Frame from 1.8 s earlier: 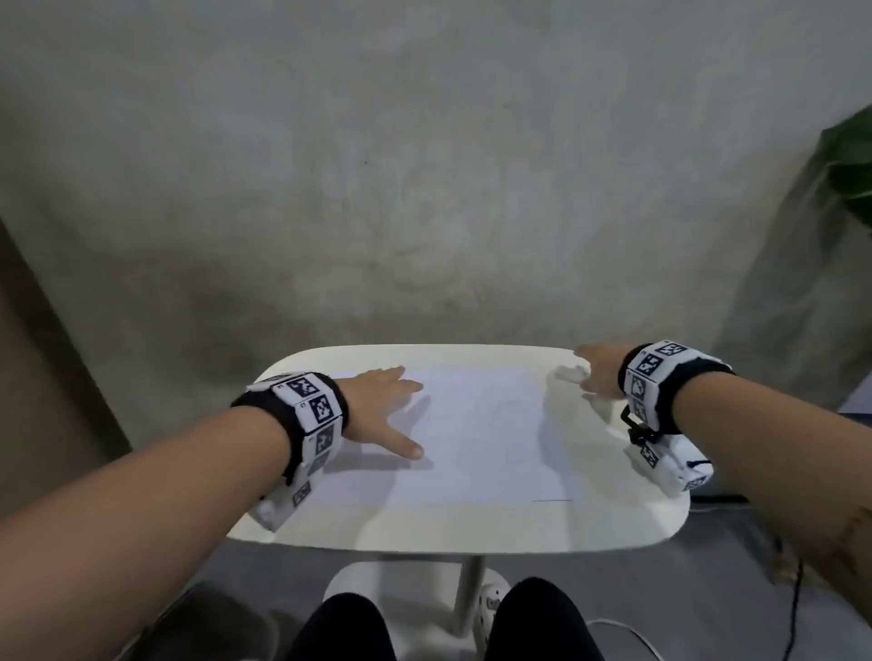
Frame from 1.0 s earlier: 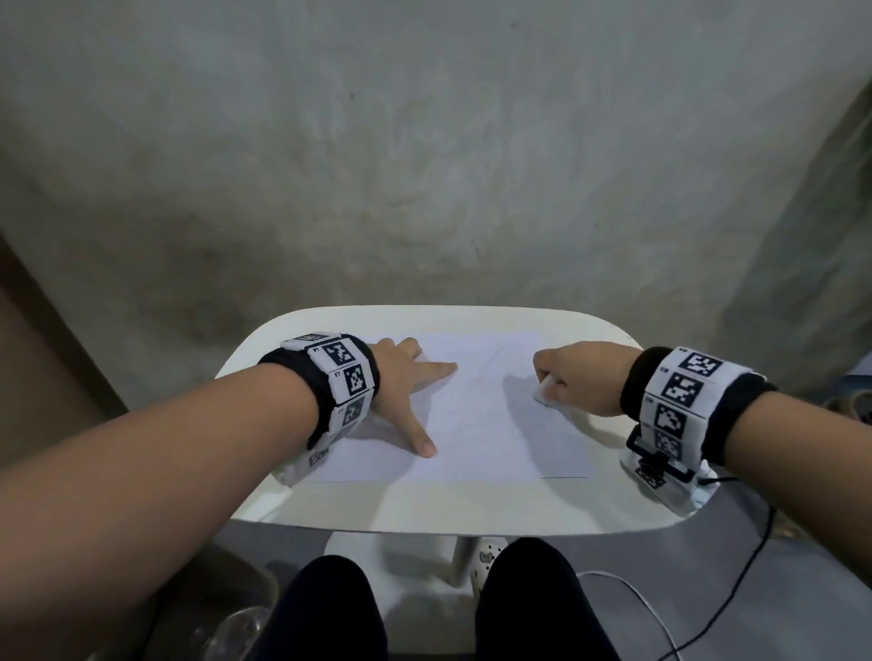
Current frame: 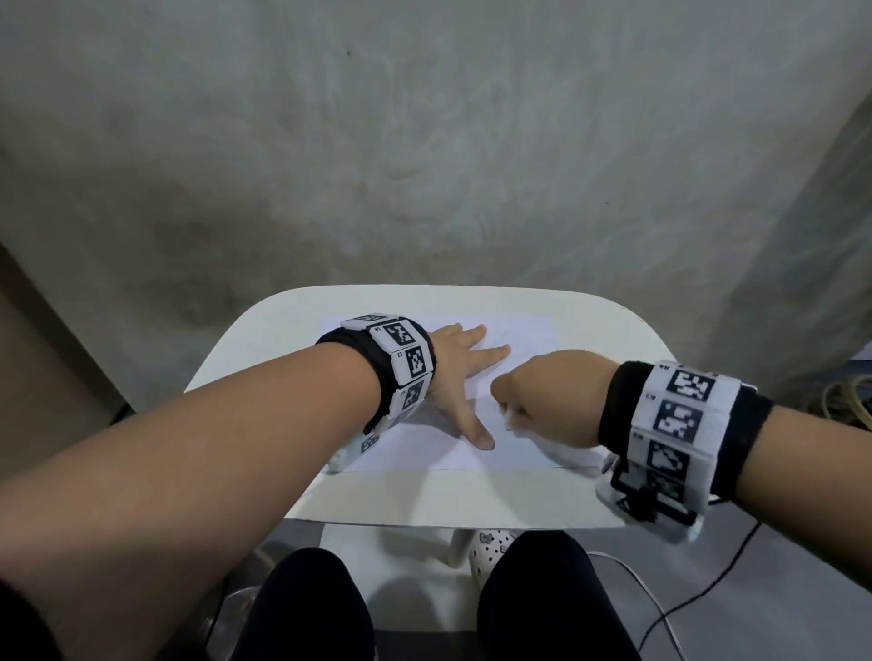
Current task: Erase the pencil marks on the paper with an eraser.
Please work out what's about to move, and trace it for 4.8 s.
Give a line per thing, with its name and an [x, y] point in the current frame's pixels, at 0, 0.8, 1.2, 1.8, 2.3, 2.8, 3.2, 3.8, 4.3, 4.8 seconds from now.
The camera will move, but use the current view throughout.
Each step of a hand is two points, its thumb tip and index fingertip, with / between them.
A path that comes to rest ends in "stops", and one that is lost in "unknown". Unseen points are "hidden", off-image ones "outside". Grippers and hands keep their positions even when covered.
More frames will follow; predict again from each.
small white eraser: [511, 420] [518, 429] [562, 385] [538, 409] [534, 380] [535, 375] [509, 397] [490, 416] [529, 377] [557, 382]
right hand: [520, 414]/[518, 409] [530, 423]/[528, 420] [561, 385]/[565, 388] [542, 403]/[550, 407] [534, 375]/[537, 376] [535, 375]/[541, 373] [515, 387]/[522, 392] [495, 410]/[489, 404] [531, 376]/[530, 379] [559, 382]/[559, 388]

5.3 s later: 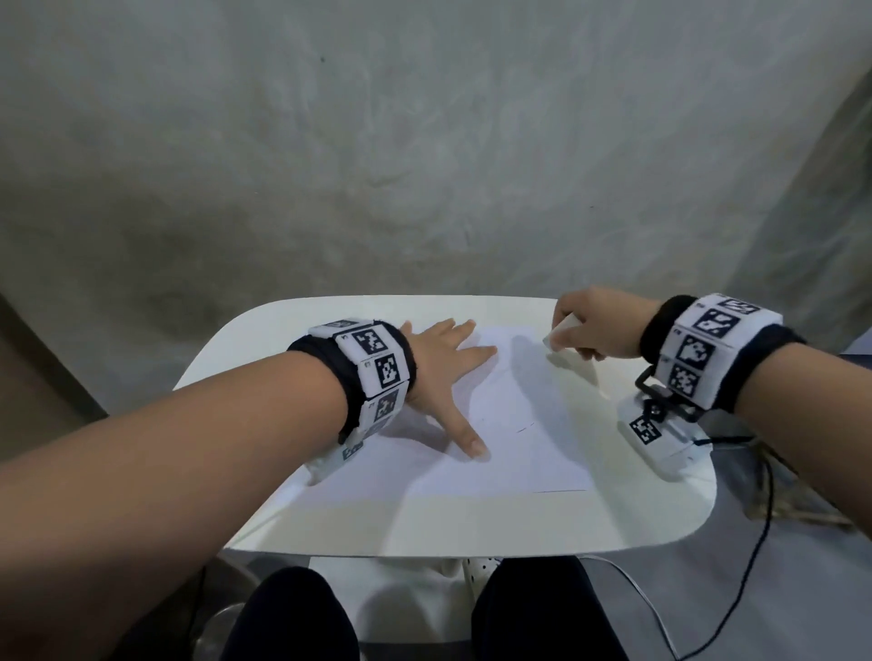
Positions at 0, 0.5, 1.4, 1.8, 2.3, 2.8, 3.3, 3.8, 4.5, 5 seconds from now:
small white eraser: [560, 333] [506, 384] [518, 348] [484, 394] [507, 361] [483, 393] [499, 342] [474, 377] [503, 318] [471, 363]
left hand: [479, 454]/[493, 343] [488, 439]/[510, 333] [486, 440]/[503, 333] [455, 443]/[477, 334] [457, 444]/[475, 334] [456, 443]/[477, 335] [455, 444]/[477, 333] [457, 447]/[484, 340] [454, 422]/[466, 321] [447, 435]/[474, 323]
right hand: [550, 342]/[563, 344] [507, 378]/[488, 376] [519, 354]/[525, 352] [494, 389]/[482, 379] [506, 363]/[507, 358] [487, 392]/[483, 381] [503, 344]/[507, 340] [479, 370]/[476, 365] [499, 322]/[504, 321] [480, 350]/[479, 351]

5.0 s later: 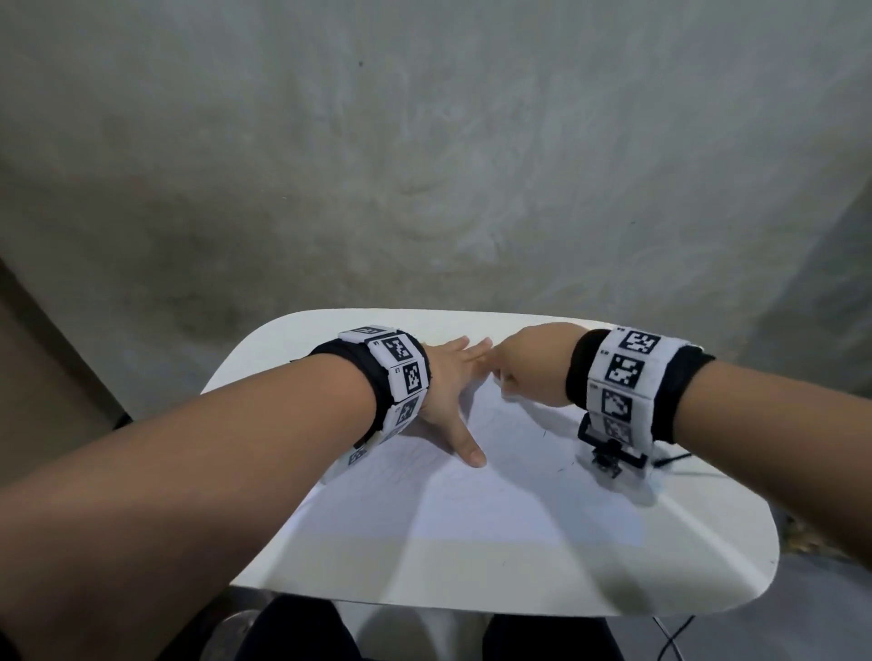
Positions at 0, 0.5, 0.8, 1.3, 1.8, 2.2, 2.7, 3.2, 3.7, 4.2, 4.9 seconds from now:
small white eraser: [504, 387] [494, 392] [483, 398] [493, 401] [513, 380] [524, 383] [496, 428] [511, 418] [520, 426] [509, 455] [517, 400]
left hand: [478, 467]/[507, 344] [477, 466]/[502, 347] [476, 455]/[494, 341] [476, 463]/[504, 346] [476, 462]/[495, 346] [471, 474]/[501, 362] [455, 492]/[497, 370] [455, 491]/[492, 369] stops
right hand: [515, 374]/[512, 374] [506, 387]/[499, 383] [489, 392]/[482, 384] [498, 397]/[492, 385] [522, 378]/[521, 372] [530, 377]/[532, 382] [505, 418]/[495, 409] [520, 419]/[507, 407] [520, 424]/[520, 422] [510, 451]/[510, 454] [523, 393]/[528, 397]

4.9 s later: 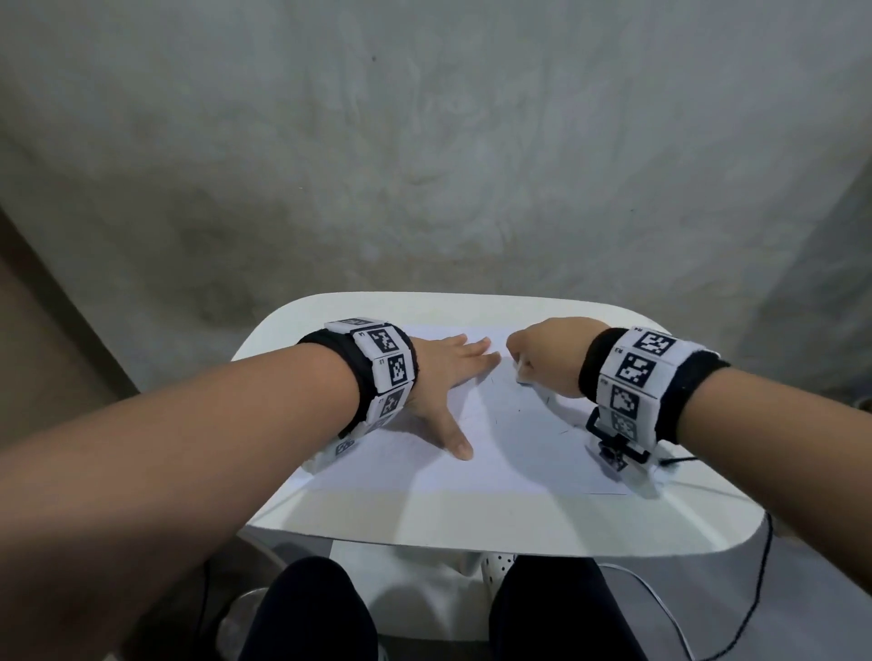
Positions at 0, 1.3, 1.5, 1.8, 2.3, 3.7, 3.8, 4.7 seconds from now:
small white eraser: [522, 372] [482, 399] [446, 464] [445, 455] [489, 385] [453, 412] [462, 391] [497, 339]
left hand: [462, 455]/[494, 348] [429, 463]/[471, 349] [418, 465]/[471, 352] [423, 465]/[471, 351] [430, 464]/[472, 351] [432, 465]/[453, 338] stops
right hand: [528, 365]/[532, 369] [481, 396]/[479, 393] [450, 451]/[440, 450] [444, 438]/[430, 433] [487, 383]/[487, 379] [455, 399]/[447, 389] [465, 387]/[464, 384] [500, 333]/[506, 338]

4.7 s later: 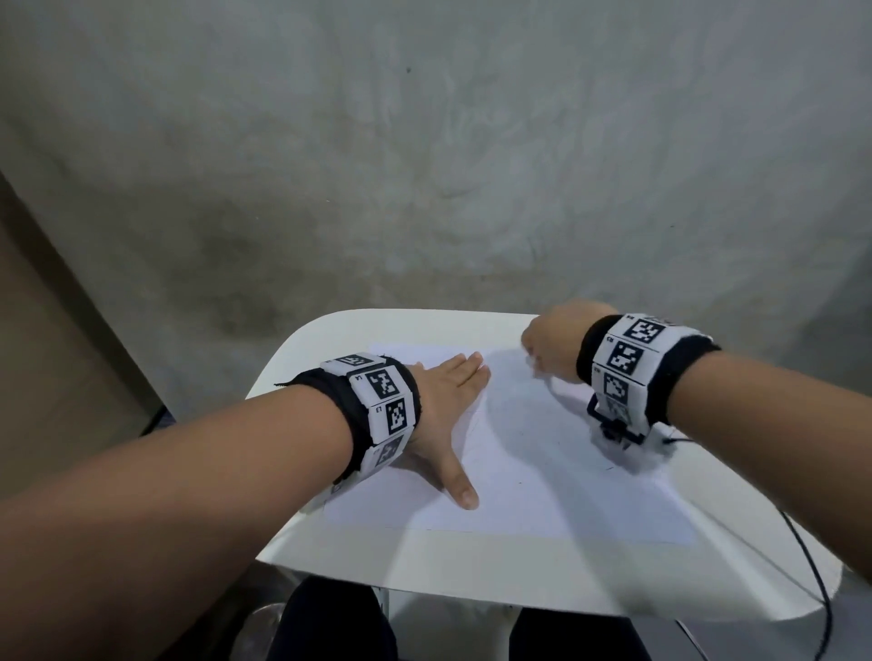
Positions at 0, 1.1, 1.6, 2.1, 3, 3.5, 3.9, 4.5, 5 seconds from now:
small white eraser: [533, 365] [539, 352] [517, 359] [579, 355] [571, 354] [572, 357] [502, 350] [469, 394] [467, 383]
left hand: [466, 501]/[488, 362] [467, 501]/[487, 363] [468, 502]/[491, 362] [490, 461]/[484, 355] [570, 472]/[571, 384] [460, 453]/[449, 345] [450, 457]/[457, 351] [446, 475]/[463, 352] [445, 476]/[459, 354]
right hand: [537, 359]/[542, 364] [537, 355]/[545, 351] [517, 358]/[518, 357] [583, 347]/[590, 361] [574, 347]/[582, 353] [574, 355]/[574, 357] [498, 355]/[494, 346] [476, 383]/[474, 383] [473, 373]/[470, 369]

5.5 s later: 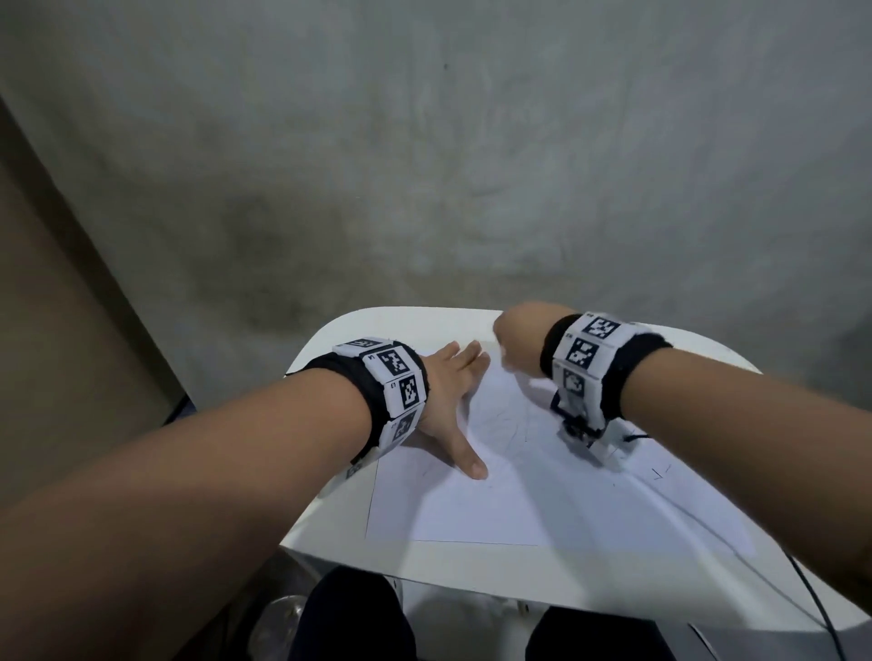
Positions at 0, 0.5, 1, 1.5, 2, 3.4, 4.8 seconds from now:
small white eraser: [505, 360] [523, 356] [531, 368] [513, 402] [508, 429] [492, 419] [485, 427]
right hand: [505, 359]/[512, 355] [522, 353]/[529, 350] [528, 367]/[535, 369] [517, 397]/[521, 394] [514, 416]/[520, 418] [496, 420]/[496, 408] [488, 427]/[492, 425]

